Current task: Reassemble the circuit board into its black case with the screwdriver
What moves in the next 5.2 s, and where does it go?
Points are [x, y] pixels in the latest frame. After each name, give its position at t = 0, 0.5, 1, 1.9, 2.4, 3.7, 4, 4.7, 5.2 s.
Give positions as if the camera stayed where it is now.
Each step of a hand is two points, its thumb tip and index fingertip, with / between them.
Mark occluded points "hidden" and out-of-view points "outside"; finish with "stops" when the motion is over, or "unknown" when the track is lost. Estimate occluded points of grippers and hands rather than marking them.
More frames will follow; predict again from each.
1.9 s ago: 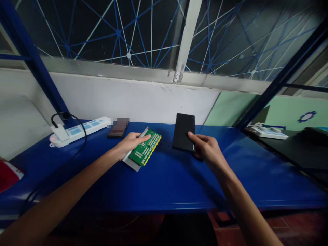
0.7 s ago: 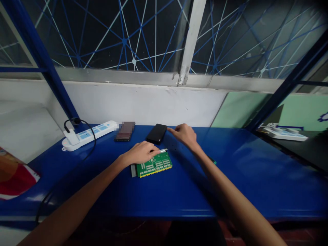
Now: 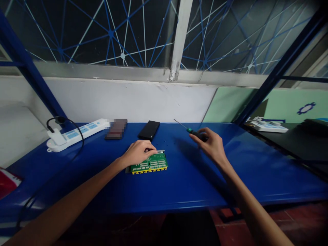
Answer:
green and black screwdriver: [190, 131] [173, 125] [171, 135] [167, 137] [165, 137] stops
left hand: [156, 151]/[156, 153] [155, 151]/[157, 152] [156, 153]/[158, 153] [161, 152]/[163, 151] stops
right hand: [191, 134]/[195, 134] [180, 112]/[182, 122] [171, 121]/[176, 129] [165, 126]/[173, 132] [160, 131]/[168, 134] [155, 137]/[157, 137] [155, 136]/[156, 138] [154, 137]/[156, 142] [154, 137]/[156, 141]

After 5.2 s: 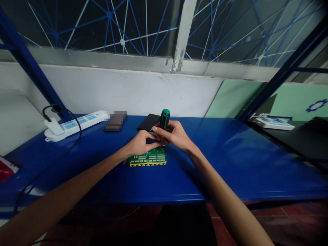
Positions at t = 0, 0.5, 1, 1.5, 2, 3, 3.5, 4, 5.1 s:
green and black screwdriver: [163, 128] [164, 128] [163, 128] [165, 128] [168, 126] [173, 122] [172, 123] [171, 124] [170, 125]
left hand: [162, 144]/[165, 145] [163, 144]/[164, 143] [163, 144]/[165, 143] [162, 144]/[164, 143] [158, 142]/[162, 143] [148, 140]/[151, 138] [143, 148]/[144, 148] [149, 143]/[149, 149] [149, 140]/[150, 139]
right hand: [154, 129]/[155, 134] [154, 128]/[157, 134] [154, 129]/[157, 133] [155, 126]/[162, 134] [160, 121]/[163, 131] [167, 115]/[168, 123] [168, 112]/[167, 124] [167, 113]/[169, 129] [166, 114]/[168, 129]

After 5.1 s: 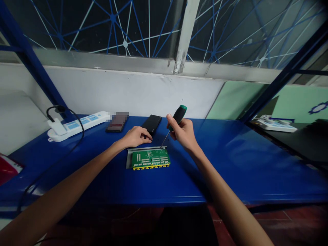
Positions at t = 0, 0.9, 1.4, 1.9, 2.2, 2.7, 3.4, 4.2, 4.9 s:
green circuit board with yellow ports: [151, 159] [156, 157] stops
gray metal base plate: [148, 157] [153, 155] stops
green and black screwdriver: [172, 126] [165, 134] [162, 135] stops
left hand: [150, 141]/[151, 140] [155, 148]/[155, 149] [155, 148]/[156, 148] [155, 148]/[156, 148] [155, 148]/[154, 148] [155, 155]/[157, 153] [158, 156]/[159, 155] stops
right hand: [168, 115]/[171, 130] [154, 130]/[164, 140] [152, 133]/[165, 142] [152, 133]/[164, 143] [151, 138]/[159, 144] [152, 145]/[157, 141] [151, 142]/[154, 143] [150, 144]/[155, 146] [150, 145]/[155, 147]

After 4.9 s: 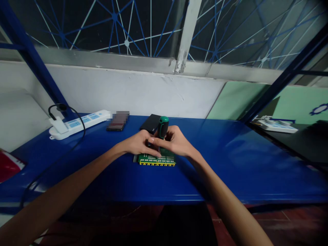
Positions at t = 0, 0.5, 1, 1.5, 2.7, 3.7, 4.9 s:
green circuit board with yellow ports: [157, 156] [157, 156] [157, 156] [157, 156] [157, 156] [157, 156] [164, 162]
gray metal base plate: [154, 154] [154, 154] [154, 154] [154, 154] [154, 154] [154, 154] [161, 160]
green and black screwdriver: [161, 136] [165, 136] [163, 136] [165, 136] [178, 125] [170, 127] [157, 133]
left hand: [159, 157]/[158, 154] [159, 155]/[159, 155] [159, 156]/[160, 154] [159, 157]/[159, 155] [153, 140]/[153, 140] [145, 149]/[145, 147] [154, 150]/[155, 150]
right hand: [150, 144]/[156, 146] [151, 143]/[156, 145] [151, 142]/[156, 146] [151, 142]/[156, 146] [166, 118]/[169, 128] [157, 127]/[166, 129] [148, 136]/[152, 135]

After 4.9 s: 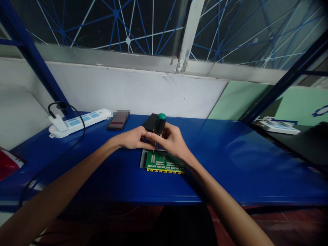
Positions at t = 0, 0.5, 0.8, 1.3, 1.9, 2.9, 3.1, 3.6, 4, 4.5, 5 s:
green and black screwdriver: [158, 133] [157, 133] [158, 132] [158, 133] [159, 132] [162, 134] [161, 132] [161, 132] [163, 131] [173, 124] [177, 122]
left hand: [154, 150]/[156, 149] [155, 150]/[154, 148] [155, 150]/[156, 150] [156, 150]/[156, 149] [156, 150]/[155, 149] [156, 151]/[156, 149] [156, 150]/[155, 148] [157, 151]/[156, 148] [157, 150]/[155, 149] [156, 146]/[155, 145] [152, 140]/[153, 139]
right hand: [149, 136]/[152, 135] [148, 137]/[150, 138] [148, 136]/[150, 138] [149, 135]/[151, 139] [150, 137]/[152, 140] [151, 135]/[154, 138] [151, 134]/[154, 137] [151, 135]/[152, 137] [153, 129]/[156, 135] [166, 117]/[169, 127] [170, 115]/[172, 124]

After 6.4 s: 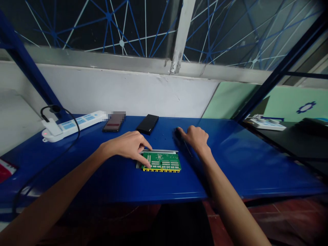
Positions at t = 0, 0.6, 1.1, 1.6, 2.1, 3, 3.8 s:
green circuit board with yellow ports: [161, 161] [162, 162] [164, 150] [157, 123] [160, 128] [156, 127] [159, 131]
left hand: [150, 167]/[152, 153] [143, 172]/[144, 155] [144, 161]/[148, 141] [142, 132]/[142, 115] [146, 129]/[148, 125] [145, 122]/[143, 125] [146, 126]/[148, 127]
right hand: [179, 128]/[188, 133] [172, 172]/[179, 156] [174, 161]/[182, 147] [165, 131]/[174, 117] [170, 129]/[176, 132] [173, 128]/[175, 139] [173, 128]/[176, 139]

